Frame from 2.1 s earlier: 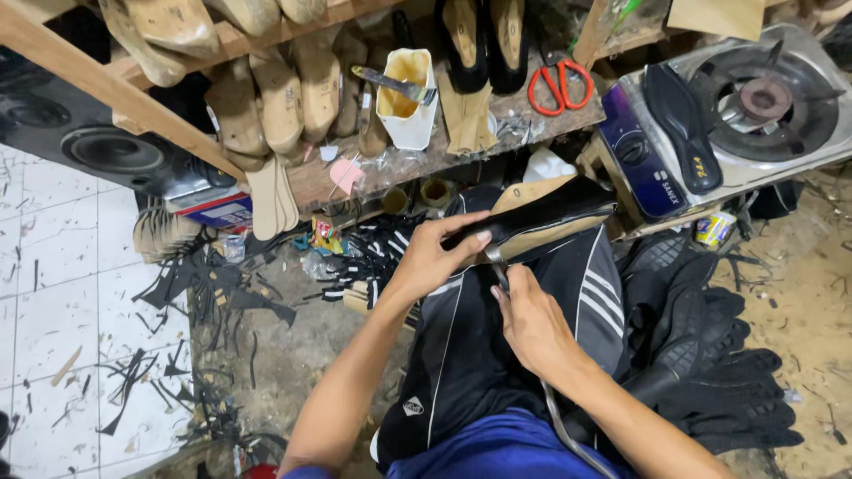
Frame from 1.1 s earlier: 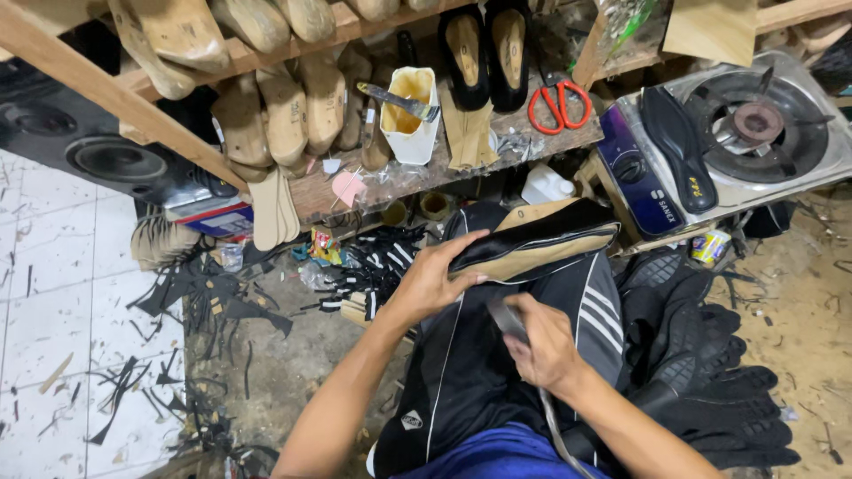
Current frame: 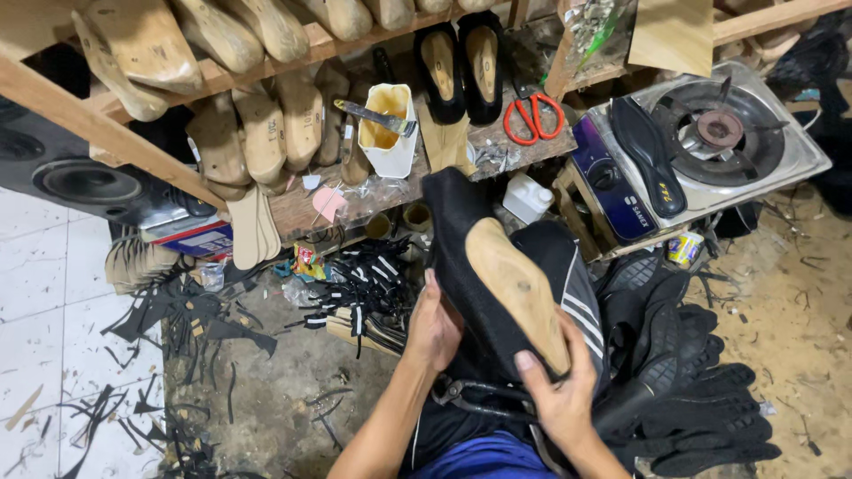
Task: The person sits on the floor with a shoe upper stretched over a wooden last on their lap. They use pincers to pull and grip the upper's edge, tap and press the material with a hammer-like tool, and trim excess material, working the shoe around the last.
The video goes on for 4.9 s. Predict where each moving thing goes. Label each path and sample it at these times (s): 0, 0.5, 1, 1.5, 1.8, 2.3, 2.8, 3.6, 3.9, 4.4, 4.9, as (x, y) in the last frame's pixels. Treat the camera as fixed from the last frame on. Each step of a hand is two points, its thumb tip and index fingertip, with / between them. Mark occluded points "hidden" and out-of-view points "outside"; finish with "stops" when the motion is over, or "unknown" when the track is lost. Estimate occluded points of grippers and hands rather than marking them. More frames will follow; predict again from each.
black shoe upper on wooden last: (495, 277) (497, 300) (485, 343) (551, 243) (593, 221) (626, 214) (625, 210) (611, 220) (599, 226) (592, 234) (589, 237)
metal pincers: (479, 397) (479, 397) (479, 397) (496, 426) (711, 348) outside outside outside outside outside (839, 220)
left hand: (429, 274)/(463, 260) (462, 283)/(477, 272) (446, 260)/(471, 233) (586, 241)/(577, 192) (631, 238)/(623, 184) (635, 212)/(648, 169) (640, 215)/(649, 177) (628, 230)/(638, 193) (610, 222)/(618, 186) (612, 257)/(621, 200) (608, 255)/(618, 203)
right hand: (524, 353)/(550, 313) (499, 360)/(526, 317) (519, 360)/(504, 339) (467, 428)/(475, 405) (588, 354)/(566, 346) (652, 213)/(691, 220) (659, 212)/(679, 205) (643, 227)/(666, 220) (670, 279)/(673, 276) (665, 271)/(637, 272) (624, 284)/(620, 282)

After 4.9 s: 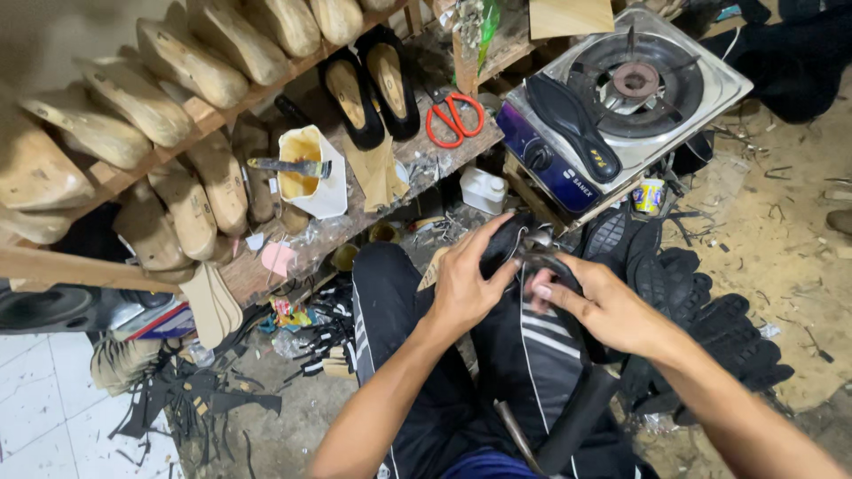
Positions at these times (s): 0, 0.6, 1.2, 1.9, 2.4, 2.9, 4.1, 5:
black shoe upper on wooden last: (493, 253) (487, 265) (487, 259) (497, 266) (504, 264) (503, 267) (507, 313) (489, 342)
metal pincers: (556, 271) (531, 274) (534, 263) (543, 262) (553, 264) (557, 263) outside outside
cobbler's hammer with black handle: (572, 426) (572, 426) (572, 426) (572, 426) (572, 426) (572, 426) (572, 426) (663, 355)
left hand: (515, 264)/(507, 215) (494, 264)/(497, 219) (496, 249)/(498, 220) (507, 252)/(508, 228) (516, 250)/(516, 230) (519, 248)/(519, 228) (533, 249)/(547, 231) (494, 290)/(497, 265)
right hand: (535, 289)/(534, 287) (544, 289)/(545, 270) (557, 285)/(557, 271) (554, 290)/(569, 272) (554, 288)/(576, 276) (553, 288)/(574, 276) outside/(529, 467) (590, 374)/(588, 341)

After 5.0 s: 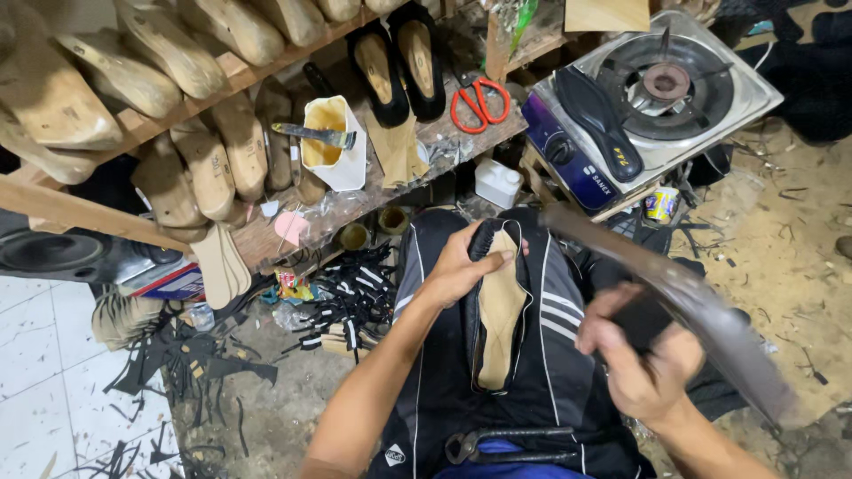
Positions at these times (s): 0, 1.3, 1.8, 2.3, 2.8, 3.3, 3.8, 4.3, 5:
black shoe upper on wooden last: (498, 306) (496, 324) (490, 326) (491, 330) (488, 307) (450, 219) (435, 235) (413, 247) (459, 276)
metal pincers: (506, 444) (506, 444) (506, 444) (506, 444) (506, 444) (474, 442) (490, 365) (452, 199) (524, 288)
cobbler's hammer with black handle: (666, 313) (563, 277) (514, 305) (530, 306) (567, 450) (593, 465) stops
left hand: (508, 258)/(513, 235) (489, 249)/(507, 228) (449, 215)/(511, 229) (449, 223)/(504, 233) (486, 281)/(479, 255) (444, 206)/(422, 174) (402, 215)/(399, 175) (392, 226)/(370, 193) (440, 273)/(463, 219)
right hand: (595, 328)/(596, 300) (531, 296)/(540, 297) (520, 327)/(536, 311) (527, 337)/(525, 315) (556, 414)/(561, 397) (487, 442)/(488, 416) (483, 356)/(464, 352) (419, 233)/(449, 208) (527, 326)/(514, 297)

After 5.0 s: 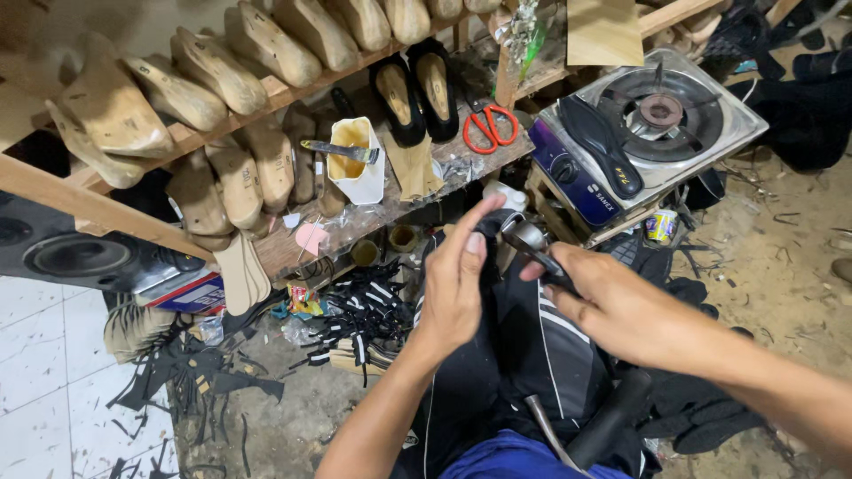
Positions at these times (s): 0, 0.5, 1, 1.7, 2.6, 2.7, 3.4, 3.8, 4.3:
black shoe upper on wooden last: (490, 242) (469, 237) (486, 248) (479, 262) (473, 262) (476, 260) (466, 264) (454, 266) (476, 269)
metal pincers: (543, 258) (504, 249) (511, 245) (505, 259) (507, 270) (500, 277) (510, 258) (472, 268) (499, 302)
left hand: (476, 236)/(493, 197) (452, 224)/(470, 193) (472, 246)/(474, 188) (464, 260)/(460, 196) (462, 261)/(452, 200) (463, 264)/(451, 199) (455, 266)/(446, 205) (455, 278)/(449, 210) (459, 279)/(451, 218)
right hand: (546, 293)/(533, 271) (501, 268)/(519, 243) (563, 272)/(541, 243) (542, 296)/(528, 265) (532, 295)/(528, 282) (529, 301)/(527, 282) (483, 289)/(501, 266) (478, 279)/(490, 255) (527, 328)/(512, 305)

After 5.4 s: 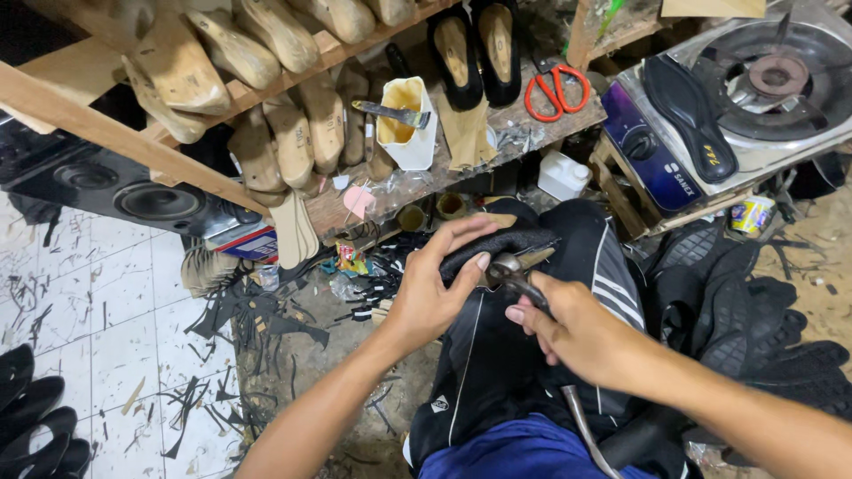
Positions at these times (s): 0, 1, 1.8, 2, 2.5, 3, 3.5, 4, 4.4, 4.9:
black shoe upper on wooden last: (495, 250) (494, 255) (547, 295) (549, 294) (548, 293) (546, 300) (544, 310) stops
metal pincers: (524, 287) (495, 327) (501, 425) stops
cobbler's hammer with black handle: (636, 434) (636, 434) (648, 455) (715, 335) (687, 301) (615, 245) (573, 240) (639, 291) (620, 296) (667, 297)
left hand: (484, 258)/(483, 222) (477, 279)/(475, 245) (551, 193)/(575, 220) (540, 188)/(579, 222) (526, 185)/(569, 223) (522, 186)/(565, 223) (526, 193)/(563, 220) (524, 195)/(567, 230) stops
right hand: (518, 313)/(530, 311) (484, 353)/(489, 337) (690, 464)/(662, 424) (694, 371)/(697, 338) (650, 327)/(659, 303) (592, 282)/(596, 274) (572, 278)/(588, 257) (614, 309)/(633, 282) (598, 334)/(599, 323) (626, 298)/(609, 285)

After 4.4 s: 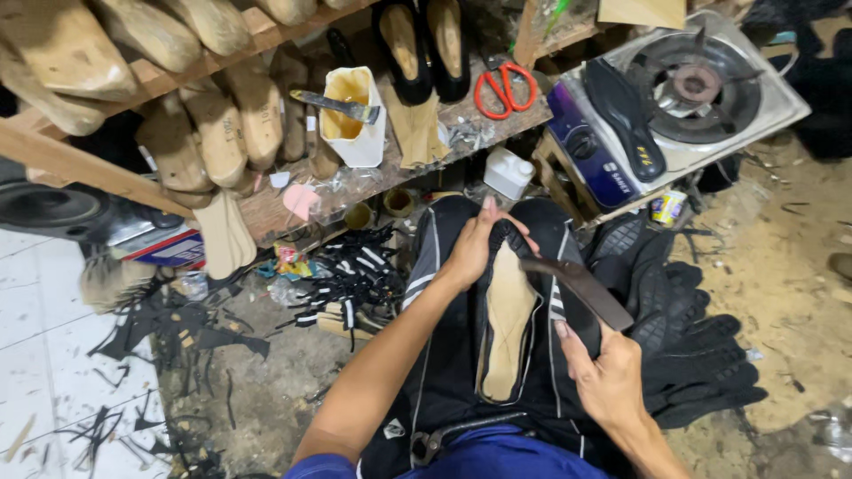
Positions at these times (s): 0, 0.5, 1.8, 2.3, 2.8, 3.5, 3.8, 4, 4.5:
black shoe upper on wooden last: (507, 314) (506, 311) (576, 226) (519, 249) (565, 288) (514, 311) (518, 315) (511, 281) (511, 198)
metal pincers: (466, 434) (466, 434) (466, 434) (466, 434) (466, 434) (466, 434) (466, 434) (466, 434) (472, 400)
cobbler's hammer with black handle: (583, 301) (652, 317) (630, 468) stops
left hand: (488, 201)/(525, 235) (483, 200)/(522, 233) (543, 307)/(537, 245) (506, 296)/(486, 235) (495, 323)/(479, 306) (533, 305)/(524, 233) (541, 312)/(530, 238) (527, 285)/(508, 207) (531, 235)/(518, 156)
right hand: (559, 335)/(558, 324) (599, 310)/(580, 296) (581, 328)/(606, 284) (500, 394)/(542, 352) (565, 310)/(587, 222) (546, 283)/(540, 244) (557, 269)/(546, 247) (552, 310)/(551, 297) (489, 414)/(495, 398)

